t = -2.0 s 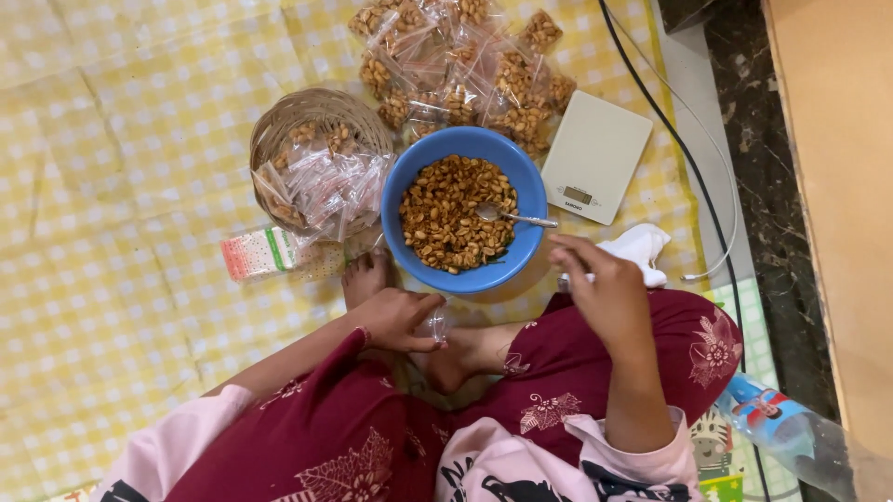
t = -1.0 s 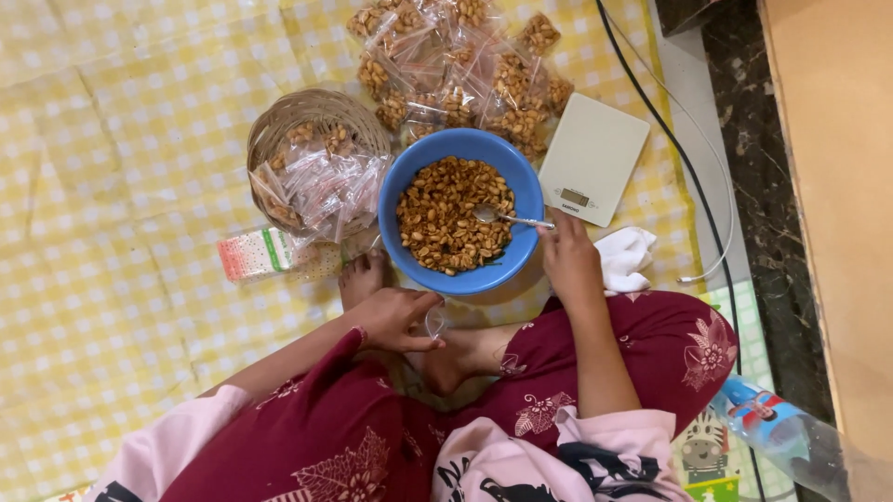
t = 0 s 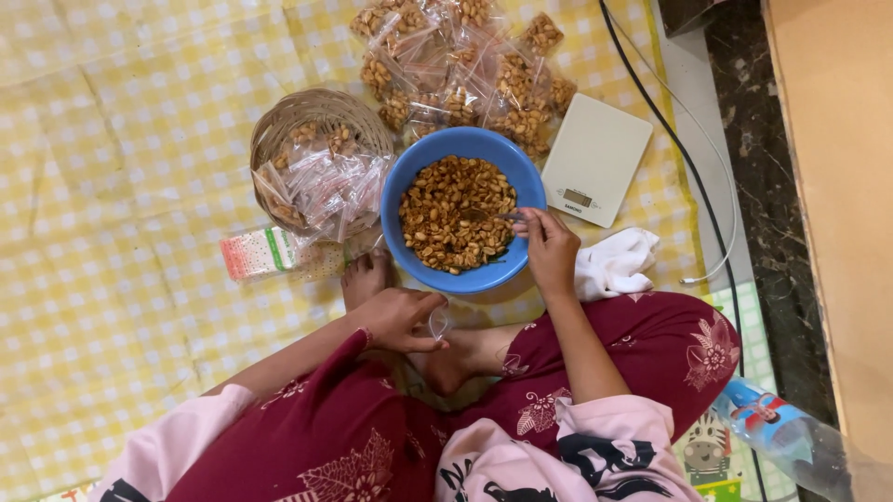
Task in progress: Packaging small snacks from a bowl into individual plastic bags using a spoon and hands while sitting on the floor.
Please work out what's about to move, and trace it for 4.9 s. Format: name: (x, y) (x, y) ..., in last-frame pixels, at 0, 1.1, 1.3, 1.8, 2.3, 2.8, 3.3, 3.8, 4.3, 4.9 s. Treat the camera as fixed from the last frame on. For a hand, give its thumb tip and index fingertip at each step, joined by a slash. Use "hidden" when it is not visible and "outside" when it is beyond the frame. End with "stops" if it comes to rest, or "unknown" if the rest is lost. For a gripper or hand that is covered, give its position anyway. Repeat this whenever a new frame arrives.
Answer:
metal spoon: (495, 216) (487, 231) (485, 232) (488, 229) (481, 242) (475, 255) (504, 229) (511, 234) stops
small clear zip bag: (435, 323) (436, 322) (435, 321) (429, 292) (425, 256) (422, 254) (421, 263) (447, 279) (532, 259) (611, 150)
left hand: (440, 345)/(432, 310) (439, 345)/(434, 309) (439, 345)/(435, 308) (441, 311)/(431, 276) (441, 277)/(421, 242) (443, 273)/(420, 240) (443, 277)/(426, 245) (451, 298)/(437, 262) (441, 314)/(438, 264) (424, 334)/(415, 309)
right hand: (531, 211)/(522, 210) (523, 220)/(517, 210) (521, 222)/(514, 211) (529, 218)/(522, 209) (538, 234)/(537, 218) (510, 260)/(516, 251) (526, 248)/(536, 230) (461, 275)/(462, 258) (552, 258)/(548, 253) (604, 169)/(605, 164)

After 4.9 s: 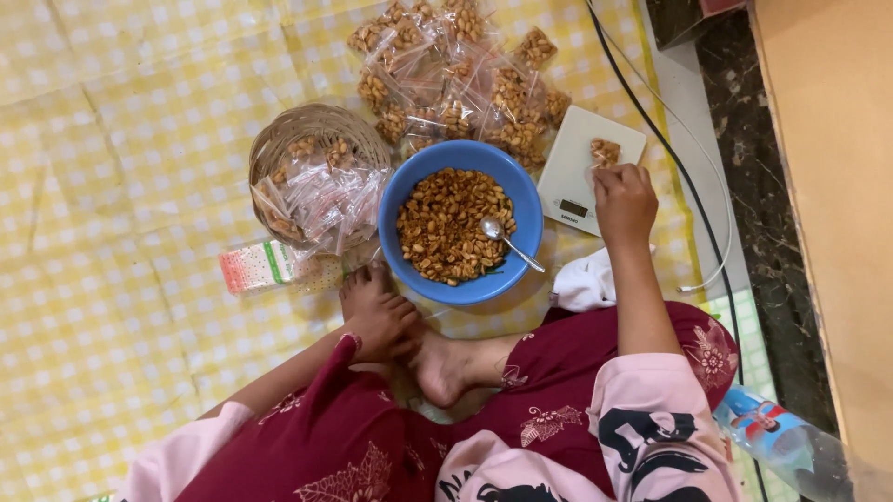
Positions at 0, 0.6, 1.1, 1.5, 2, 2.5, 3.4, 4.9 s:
metal spoon: (509, 244) (509, 244) (509, 244) (509, 244) (509, 244) (509, 244) (509, 244) (463, 192)
small clear zip bag: (603, 159) (601, 165) (601, 165) (601, 165) (604, 168) (610, 157) (436, 285) (429, 305)
left hand: (422, 341)/(413, 316) (425, 343)/(408, 314) (423, 339)/(410, 316) (426, 336)/(410, 315) (425, 339)/(409, 315) (418, 327)/(408, 321) (436, 328)/(438, 266) (439, 330)/(437, 278)
right hand: (597, 178)/(597, 173) (612, 243)/(617, 241) (614, 248)/(612, 244) (597, 234)/(595, 206) (598, 231)/(597, 202) (607, 196)/(616, 176) (431, 293)/(438, 299) (474, 198)/(471, 196)

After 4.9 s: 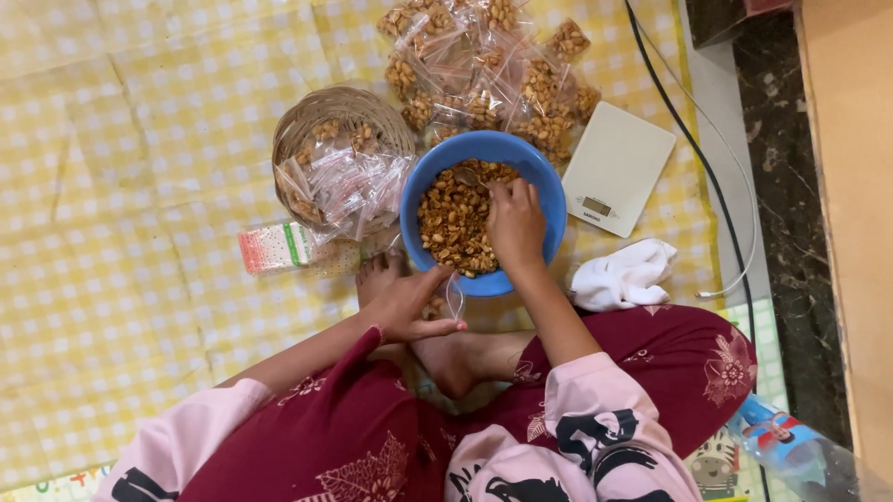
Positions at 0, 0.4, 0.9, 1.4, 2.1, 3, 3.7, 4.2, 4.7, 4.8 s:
metal spoon: (487, 187) (471, 196) (488, 195) (463, 191) (466, 196) (467, 188) (458, 196) (455, 199) stops
small clear zip bag: (446, 300) (446, 299) (442, 291) (443, 290) (443, 289) stops
left hand: (456, 326)/(456, 273) (456, 330)/(456, 276) (450, 319)/(446, 263) (452, 319)/(449, 265) (451, 319)/(446, 264) stops
right hand: (498, 193)/(494, 191) (486, 199)/(481, 198) (505, 199)/(501, 195) (480, 196)/(478, 195) (481, 199)/(478, 198) (481, 189)/(477, 190) (473, 195)/(473, 197) (469, 198)/(469, 199) stops

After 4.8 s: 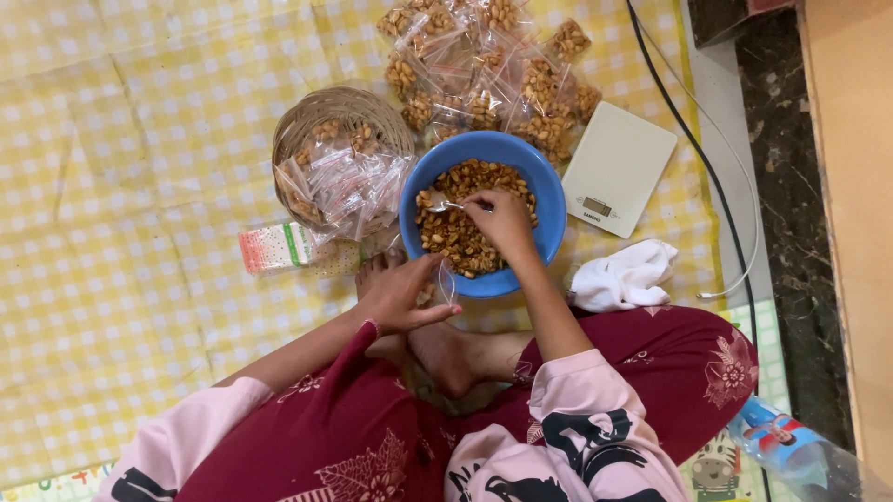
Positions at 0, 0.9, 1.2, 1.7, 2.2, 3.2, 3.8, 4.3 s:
metal spoon: (453, 205) (478, 260) (483, 259) (525, 267) (533, 226) stops
small clear zip bag: (440, 284) (431, 255) (432, 257) (438, 261) (447, 280) (623, 167) (614, 172) (614, 172)
left hand: (451, 316)/(443, 261) (449, 279)/(425, 229) (451, 281)/(428, 232) (456, 284)/(445, 239) (458, 297)/(457, 255) (427, 281)/(412, 270) (431, 291)/(409, 263) (424, 313)/(420, 307)
right hand: (471, 202)/(466, 202) (500, 269)/(495, 263) (516, 271)/(505, 263) (545, 277)/(539, 259) (453, 302)/(473, 279) (620, 182)/(624, 179) (636, 255)/(642, 245) (603, 291)/(603, 278)

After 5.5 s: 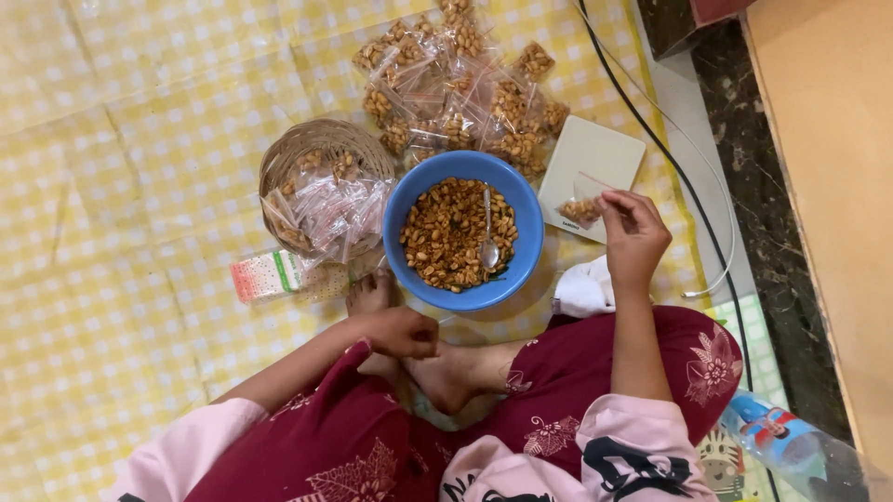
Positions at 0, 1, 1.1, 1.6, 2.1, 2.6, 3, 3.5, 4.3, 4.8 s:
small clear zip bag: (585, 202) (487, 258) (485, 262) (490, 270) (491, 282) (488, 284) (481, 279) (484, 276) (494, 287) (491, 290)
left hand: (433, 350)/(427, 345) (481, 286)/(476, 261) (485, 287)/(479, 267) (479, 279)/(482, 242) (473, 270)/(476, 269) (474, 263)/(472, 265) (469, 262)/(468, 260) (475, 270)/(469, 265) (476, 273)/(479, 270) (474, 277)/(479, 270)
right hand: (598, 201)/(605, 196) (488, 272)/(508, 235) (487, 273)/(504, 237) (485, 271)/(495, 243) (478, 278)/(481, 266) (474, 285)/(474, 277) (483, 277)/(484, 267) (495, 265)/(505, 239) (490, 277)/(488, 270) (487, 273)/(485, 274)

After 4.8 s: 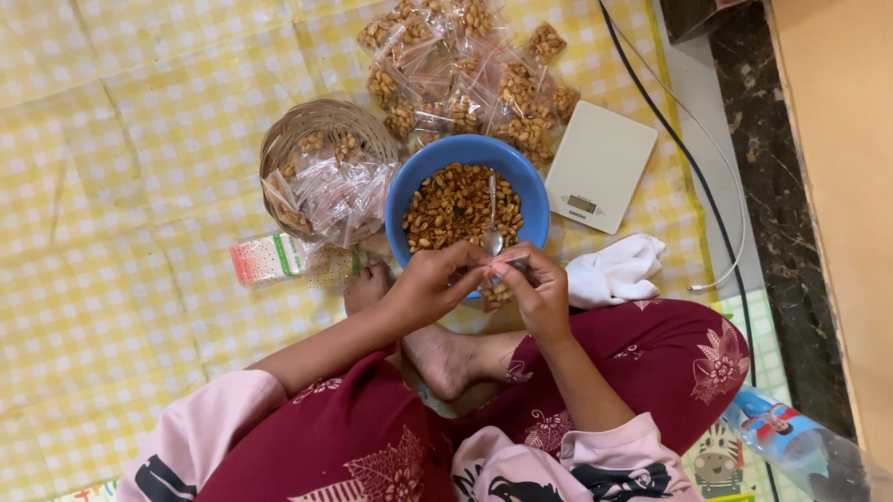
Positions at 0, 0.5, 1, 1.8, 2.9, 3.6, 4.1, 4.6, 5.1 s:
metal spoon: (493, 218) (493, 218) (493, 218) (493, 218) (493, 218) (492, 222) (519, 226) (523, 237) (528, 232)
small clear zip bag: (498, 283) (504, 276) (498, 275) (498, 274) (466, 72) stops
small clear zip bag: hidden hidden hidden hidden hidden (323, 178) (328, 182) (399, 229) (448, 259)
left hand: (482, 270)/(487, 263) (486, 266)/(491, 260) (477, 268)/(481, 261) (470, 270)/(477, 272) (438, 308)/(442, 294) (326, 171)/(329, 169) (336, 162)/(323, 157) (413, 204)/(421, 188) (463, 244)/(465, 223)
right hand: (494, 266)/(492, 266) (511, 260)/(509, 263) (517, 256)/(504, 262) (514, 261)/(514, 261) (491, 153)/(497, 145) (499, 208)/(510, 205) (533, 228)/(530, 223) (544, 234)/(556, 233) (440, 299)/(468, 230)

